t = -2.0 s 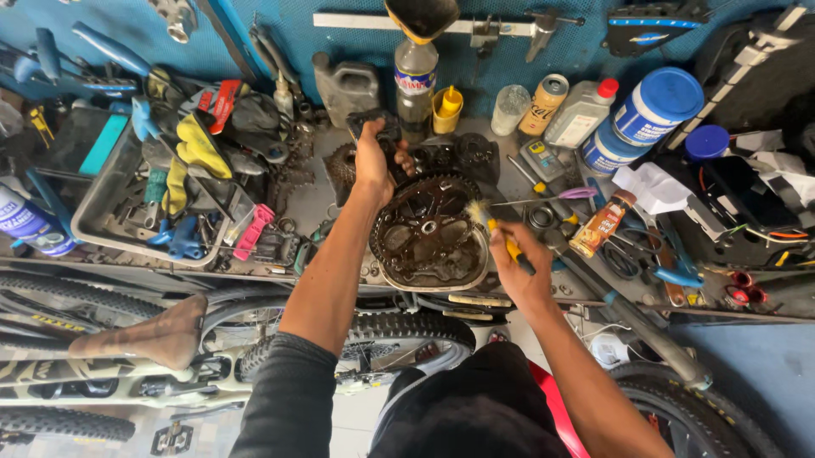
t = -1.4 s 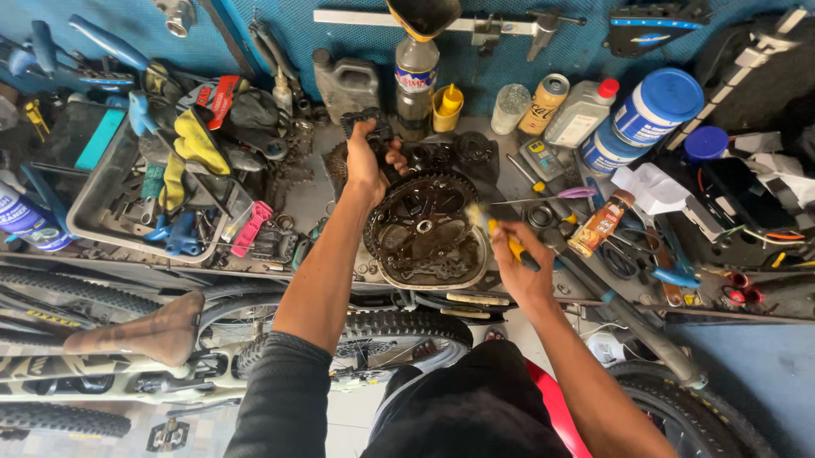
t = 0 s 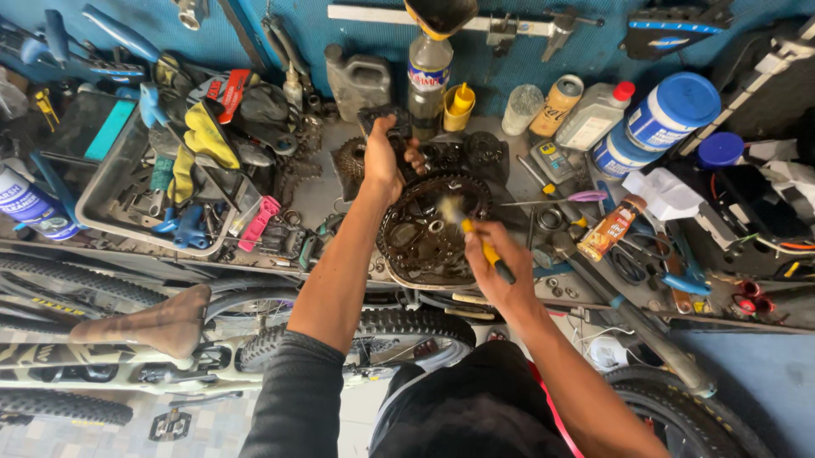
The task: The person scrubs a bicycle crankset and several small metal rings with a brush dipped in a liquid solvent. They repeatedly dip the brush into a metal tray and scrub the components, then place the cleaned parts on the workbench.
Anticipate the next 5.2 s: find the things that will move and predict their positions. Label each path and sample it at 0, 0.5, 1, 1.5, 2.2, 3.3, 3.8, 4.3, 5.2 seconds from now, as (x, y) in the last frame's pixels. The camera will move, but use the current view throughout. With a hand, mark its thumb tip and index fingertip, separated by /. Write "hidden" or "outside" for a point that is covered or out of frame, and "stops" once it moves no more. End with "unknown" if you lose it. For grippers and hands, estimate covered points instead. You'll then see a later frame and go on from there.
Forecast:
black bicycle crankset with pedal: (429, 214) (432, 213) (432, 212) (434, 216) (438, 212) (434, 208) (410, 216) (205, 214) (96, 200)
yellow-handled brush: (478, 238) (464, 272) (460, 254) (473, 257) (426, 268) (494, 280) (482, 273) (483, 276) (460, 255)
left hand: (389, 117)/(409, 142) (398, 115)/(417, 140) (403, 113)/(422, 139) (405, 116)/(422, 143) (405, 113)/(422, 137) (398, 101)/(424, 135) (453, 182)/(456, 194) (279, 209)/(266, 195) (201, 198)/(138, 186)
right hand: (467, 246)/(469, 239) (452, 270)/(454, 256) (454, 264)/(458, 248) (465, 258)/(468, 249) (419, 269)/(423, 269) (489, 289)/(495, 270) (479, 284)/(483, 266) (478, 283)/(479, 263) (456, 264)/(458, 244)

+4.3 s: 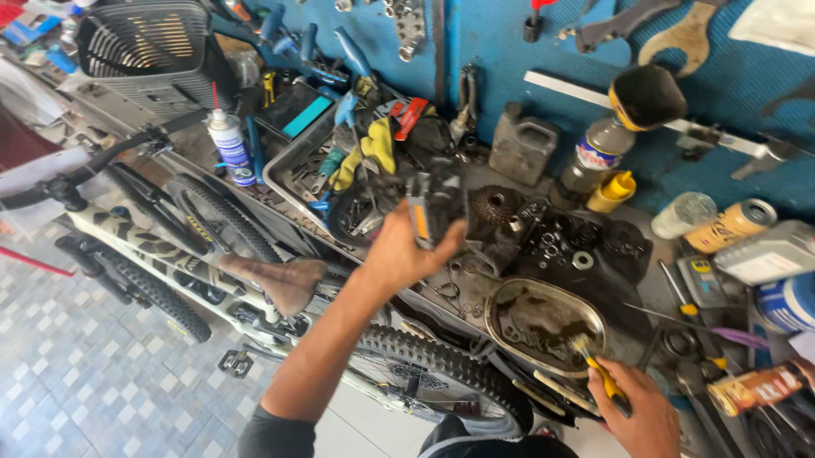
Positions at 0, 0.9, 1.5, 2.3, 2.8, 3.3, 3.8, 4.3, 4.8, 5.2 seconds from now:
black bicycle crankset with pedal: (397, 210) (305, 168) (314, 168) stops
yellow-handled brush: (601, 374) (582, 342) (583, 329) (581, 335) (578, 327) (576, 316) (579, 313) (600, 307) (590, 308) (599, 320)
large silver metal ring: hidden hidden hidden hidden hidden (465, 242) (462, 244) (507, 281) (534, 303) (533, 309)
left hand: (461, 231)/(453, 215) (376, 192)/(338, 167) (355, 227)/(309, 200) (502, 316)/(488, 303) (444, 266)/(452, 247) (446, 267)/(448, 257) (458, 254)/(451, 235) (500, 291)/(501, 277) (525, 308)/(527, 295) (518, 316)/(517, 304)
right hand: (593, 379)/(601, 359) (575, 348)/(583, 329) (576, 333)/(580, 314) (577, 345)/(570, 325) (577, 337)/(569, 318) (572, 323)/(568, 306) (576, 322)/(571, 302) (584, 304)/(582, 297) (580, 301)/(573, 297) (582, 317)/(576, 305)

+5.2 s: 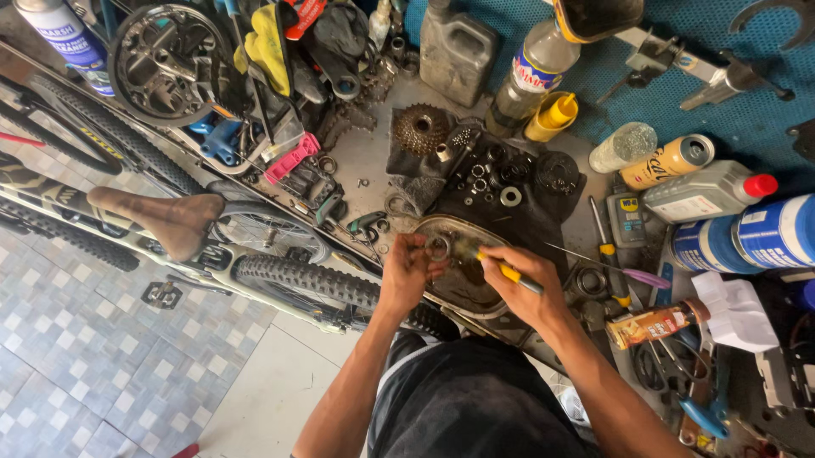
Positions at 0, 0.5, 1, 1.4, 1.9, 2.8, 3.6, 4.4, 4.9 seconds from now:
yellow-handled brush: (498, 266) (507, 278) (501, 263) (512, 272) (491, 267) (506, 279) (497, 309) (492, 286) (490, 288)
large silver metal ring: (438, 248) (443, 264) (443, 254) (446, 254) (445, 255) (442, 256) (491, 214) stops
left hand: (424, 254)/(426, 240) (428, 255)/(438, 245) (441, 258)/(442, 243) (439, 260)/(445, 247) (440, 263)/(444, 237) (434, 255)/(436, 247) (484, 209)/(488, 201) (354, 184)/(357, 180) (387, 187)/(391, 182)
right hand: (479, 263)/(477, 249) (489, 275)/(488, 261) (483, 261)/(481, 251) (498, 268)/(497, 263) (483, 261)/(477, 249) (491, 279)/(493, 263) (483, 308)/(484, 289) (478, 289)/(478, 270) (478, 289)/(478, 272)

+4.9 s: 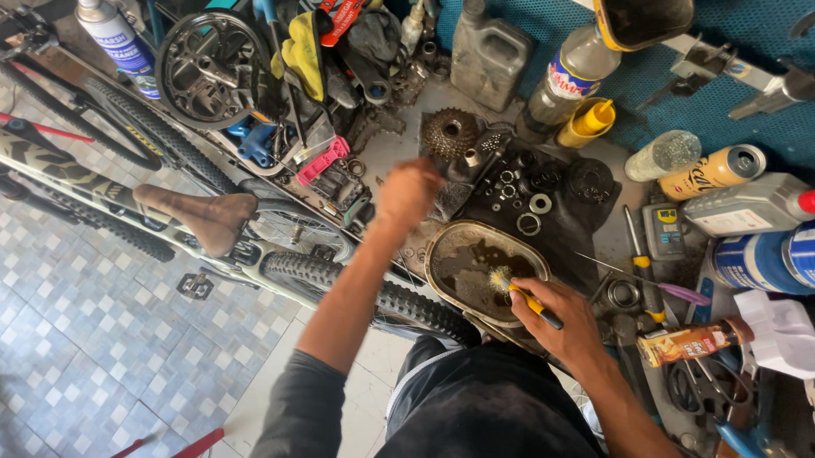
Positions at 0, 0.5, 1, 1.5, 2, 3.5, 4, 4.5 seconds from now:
yellow-handled brush: (526, 299) (529, 304) (524, 297) (531, 298) (525, 281) (529, 285) (532, 280) (557, 283)
small metal bearing ring: hidden hidden hidden (415, 188) (477, 258) (474, 257) (479, 255) (488, 264)
left hand: (426, 189)/(430, 184) (468, 199)/(467, 199) (381, 187)/(382, 173) (410, 188)/(417, 185) (482, 267)/(487, 244) (476, 264)/(481, 241) (475, 262)/(484, 239) (480, 263)/(487, 254)
right hand: (514, 299)/(515, 282) (516, 304)/(518, 285) (512, 297)/(514, 282) (519, 299)/(522, 281) (517, 275)/(516, 265) (519, 277)/(517, 269) (523, 277)/(523, 267) (541, 278)/(543, 269)

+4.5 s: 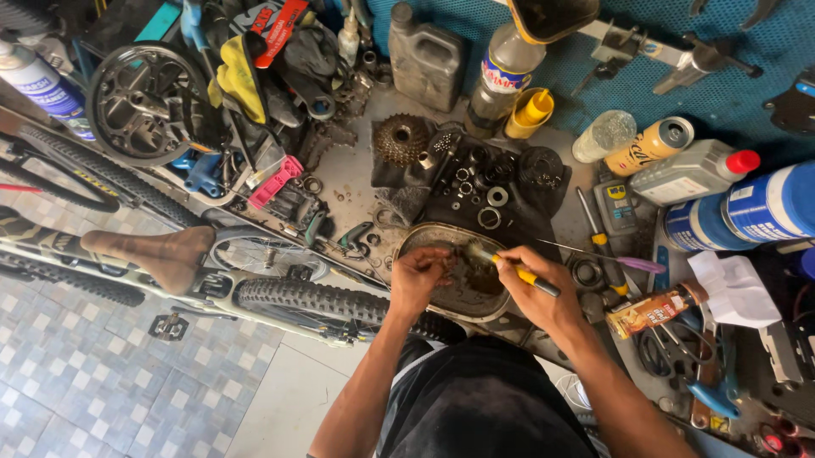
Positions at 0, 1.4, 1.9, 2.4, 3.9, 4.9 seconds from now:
yellow-handled brush: (514, 270) (495, 281) (493, 292) (490, 301) stops
small metal bearing ring: (450, 261) (447, 253) (454, 251) (461, 253) stops
purple-handled scissors: (615, 258) (615, 258) (615, 258) (604, 256) (541, 280) (545, 282)
left hand: (442, 262)/(447, 252) (436, 252)/(440, 239) (447, 257)/(455, 241) (456, 254)/(464, 233) (456, 248)/(464, 237) (463, 249)/(466, 236)
right hand: (498, 268)/(498, 258) (483, 288)/(483, 269) (488, 301)/(488, 277) (579, 255)/(582, 250) (499, 279)/(492, 253) (500, 273)/(501, 262)

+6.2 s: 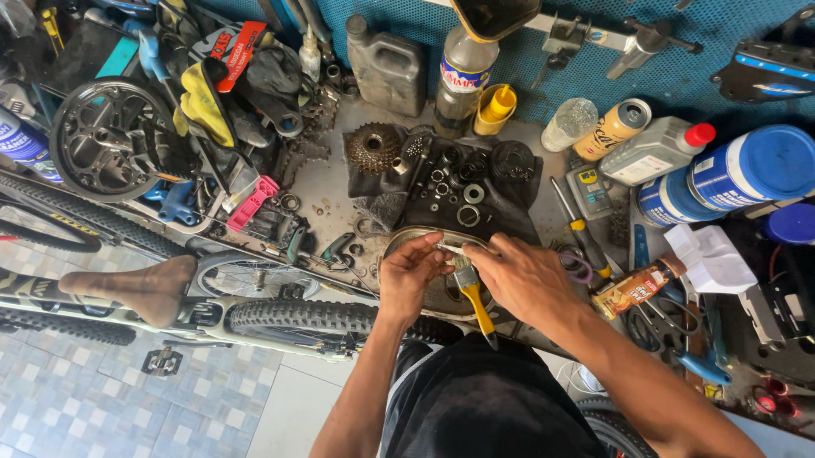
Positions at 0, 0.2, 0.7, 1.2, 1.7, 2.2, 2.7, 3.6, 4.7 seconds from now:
yellow-handled brush: (472, 296) (472, 296) (472, 296) (472, 296) (472, 296) (472, 296) (472, 296) (470, 272) (463, 265)
small metal bearing ring: (441, 251) (441, 249) (441, 252) (434, 259) (434, 255) (436, 260) (429, 257) (424, 260) (407, 258)
purple-handled scissors: (525, 263) (525, 263) (529, 263) (523, 247) (524, 253) (525, 250) (570, 259) (582, 271) (582, 271)
left hand: (437, 256)/(439, 237) (438, 256)/(440, 238) (436, 254)/(443, 241) (428, 257)/(442, 249) (427, 257)/(436, 247) (430, 260)/(441, 250) (423, 257)/(431, 244) (420, 259)/(423, 246) (405, 261)/(402, 240)
right hand: (480, 269)/(470, 249) (479, 269)/(472, 250) (485, 269)/(475, 252) (502, 268)/(467, 252) (490, 271)/(463, 248) (498, 273)/(465, 253) (532, 251)/(525, 235) (487, 287)/(479, 272) (446, 261)/(447, 259)

